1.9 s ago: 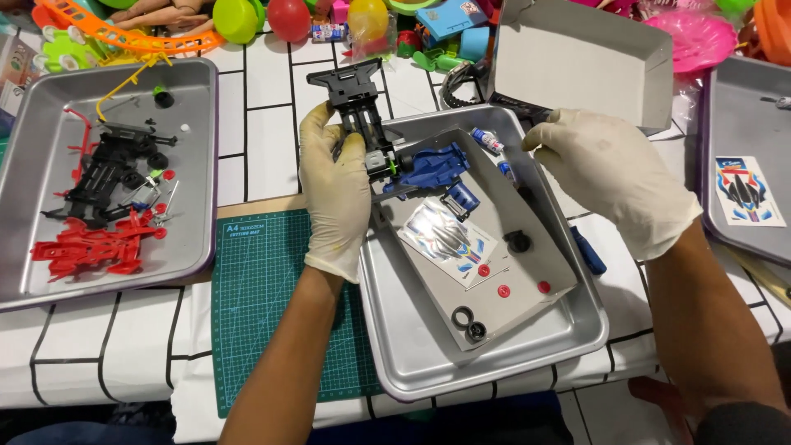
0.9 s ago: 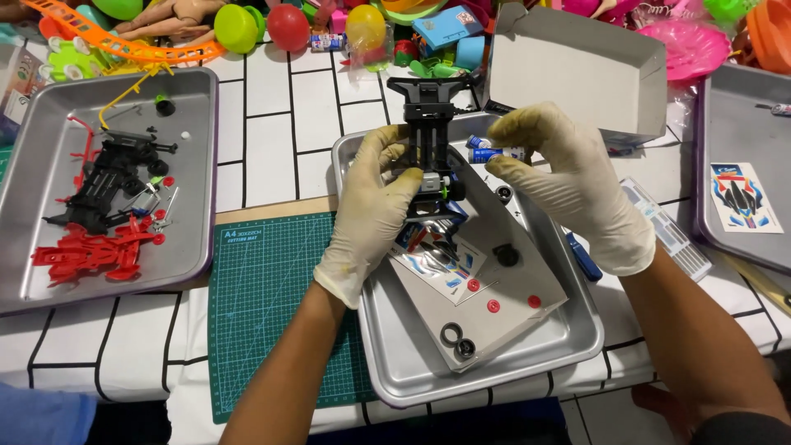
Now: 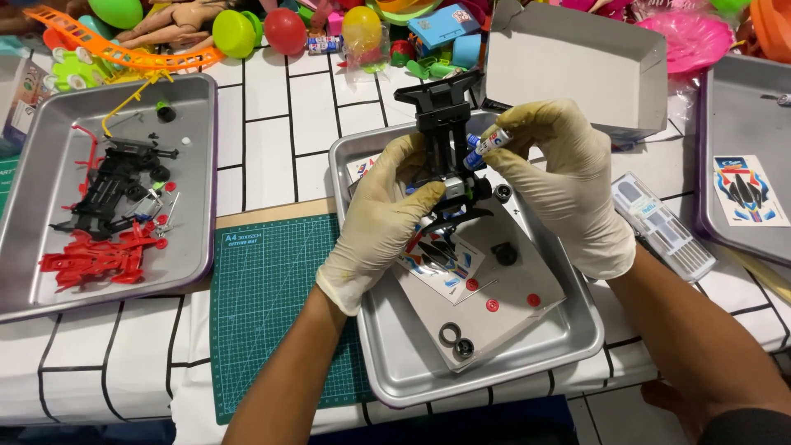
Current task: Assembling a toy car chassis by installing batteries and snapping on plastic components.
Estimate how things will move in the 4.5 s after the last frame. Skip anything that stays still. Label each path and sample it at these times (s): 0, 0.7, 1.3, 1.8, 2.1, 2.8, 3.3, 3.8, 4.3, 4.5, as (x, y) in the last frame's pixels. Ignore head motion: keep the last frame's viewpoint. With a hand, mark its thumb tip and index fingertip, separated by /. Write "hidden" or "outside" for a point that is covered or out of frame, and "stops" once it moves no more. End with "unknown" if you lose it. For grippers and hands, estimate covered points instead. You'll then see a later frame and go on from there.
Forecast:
black toy car chassis: (446, 142) (457, 146) (460, 145) (463, 143) (463, 144) (459, 148) (459, 153) (463, 155) (464, 161) (462, 162)
blue and white AA battery: (486, 146) (473, 163) (467, 161) (469, 161) (467, 155) (455, 157) (455, 158) (456, 160) (454, 169) (453, 169)
left hand: (445, 181)/(435, 135) (452, 194)/(446, 145) (467, 208)/(450, 145) (463, 207)/(448, 145) (453, 207)/(440, 144) (451, 207)/(442, 144) (451, 205)/(443, 143) (447, 197)/(445, 146) (457, 190)/(443, 151) (453, 188)/(449, 159)
right hand: (481, 153)/(507, 127) (466, 178)/(501, 168) (456, 180)/(489, 175) (459, 177)/(477, 161) (455, 179)/(466, 165) (471, 165)/(452, 160) (468, 171)/(453, 170) (462, 175)/(449, 177) (458, 176)/(474, 155) (467, 173)/(500, 151)

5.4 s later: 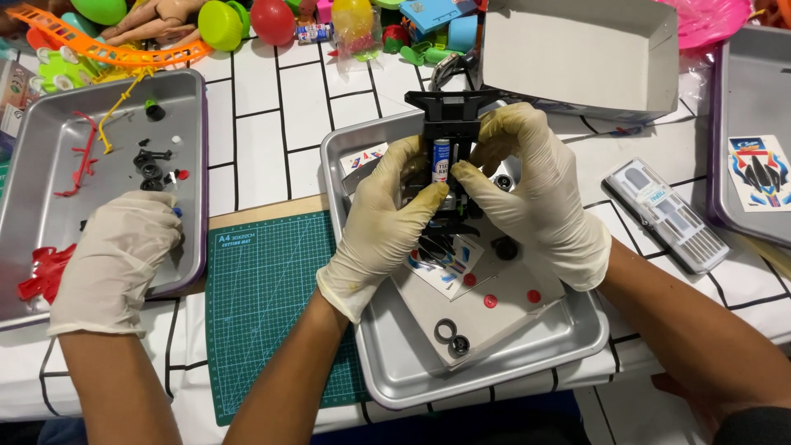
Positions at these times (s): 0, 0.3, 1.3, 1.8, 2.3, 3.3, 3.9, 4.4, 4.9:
black toy car chassis: (450, 153) (450, 155) (458, 171) (445, 161) (449, 154) (449, 152) (446, 153) (417, 149) (387, 135)
blue and white AA battery: (440, 161) (440, 162) (456, 178) (439, 163) (441, 156) (443, 152) (439, 159) (409, 148) (379, 138)
left hand: (446, 182)/(443, 142) (442, 182)/(442, 142) (459, 204)/(447, 152) (444, 178)/(435, 139) (430, 184)/(429, 122) (434, 183)/(431, 124) (439, 176)/(436, 132) (418, 159)/(413, 135) (394, 141)/(378, 118)
right hand: (458, 163)/(490, 137) (456, 163)/(486, 141) (480, 140)/(484, 137) (463, 158)/(466, 135) (444, 171)/(451, 147) (444, 172)/(440, 158) (448, 173)/(451, 138) (505, 128)/(500, 113) (477, 148)/(480, 146)

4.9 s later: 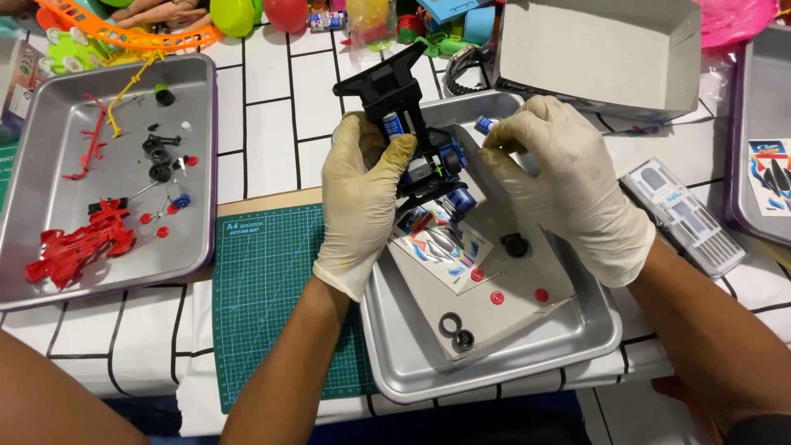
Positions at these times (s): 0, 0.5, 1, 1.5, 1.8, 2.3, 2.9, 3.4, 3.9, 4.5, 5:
black toy car chassis: (402, 126) (375, 118) (371, 118) (405, 129) (424, 140) (440, 148) (444, 151) (450, 154) (451, 159) (463, 165) (473, 170)
blue and white AA battery: (394, 129) (366, 118) (364, 118) (396, 130) (415, 139) (431, 147) (435, 151) (441, 155) (443, 162) (453, 170) (463, 182)
blue and white AA battery: (488, 126) (488, 126) (493, 129) (491, 136) (506, 113) (488, 149) (472, 161) (462, 157) (459, 163) (472, 171) (479, 183)
left hand: (410, 132)/(393, 108) (381, 121)/(375, 104) (379, 119)/(374, 106) (421, 128)/(418, 106) (429, 146)/(441, 122) (448, 155)/(459, 125) (450, 160)/(458, 126) (457, 165)/(462, 135) (460, 171)/(466, 146) (469, 181)/(476, 156) (471, 196)/(483, 171)
right hand: (492, 142)/(496, 140) (486, 188)/(482, 179) (517, 156)/(513, 137) (502, 148)/(499, 130) (520, 114)/(497, 93) (490, 148)/(502, 119) (479, 167)/(484, 134) (466, 155)/(464, 132) (466, 160)/(502, 134) (491, 162)/(511, 85) (486, 167)/(497, 108)

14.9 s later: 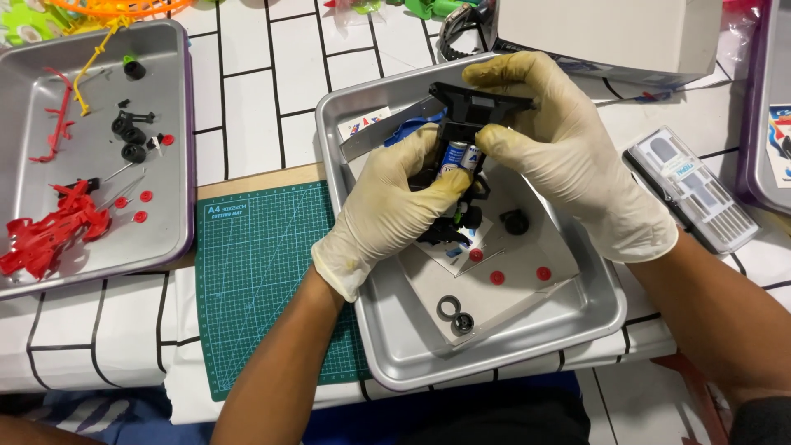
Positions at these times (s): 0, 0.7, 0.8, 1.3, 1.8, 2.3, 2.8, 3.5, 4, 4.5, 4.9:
black toy car chassis: (462, 150) (456, 146) (450, 140) (437, 127) (442, 127) (444, 128) (437, 124) (427, 103) (458, 125) (453, 123) (413, 93)
blue and white AA battery: (454, 156) (447, 150) (440, 142) (429, 127) (434, 127) (436, 130) (431, 124) (423, 105) (457, 125) (459, 111) hidden
blue and white AA battery: (471, 158) (467, 149) (460, 142) (443, 133) (449, 131) (450, 131) (449, 117) (485, 238) stops
left hand: (467, 169)/(476, 156) (464, 164)/(472, 132) (461, 157)/(462, 124) (439, 141)/(451, 110) (436, 155)/(455, 115) (437, 168)/(459, 116) (440, 161)/(453, 121) (422, 161)/(399, 69) (434, 179)/(447, 95) (430, 178)/(443, 93) (402, 146)/(394, 83)
right hand: (478, 134)/(476, 79) (489, 122)/(483, 73) (489, 117)/(486, 69) (451, 156)/(448, 116) (447, 144)/(456, 111) (449, 143)/(455, 119) (477, 127)/(448, 128) (472, 141)/(482, 137) (452, 141)/(459, 116) (498, 122)/(461, 112) (453, 229)/(474, 231)

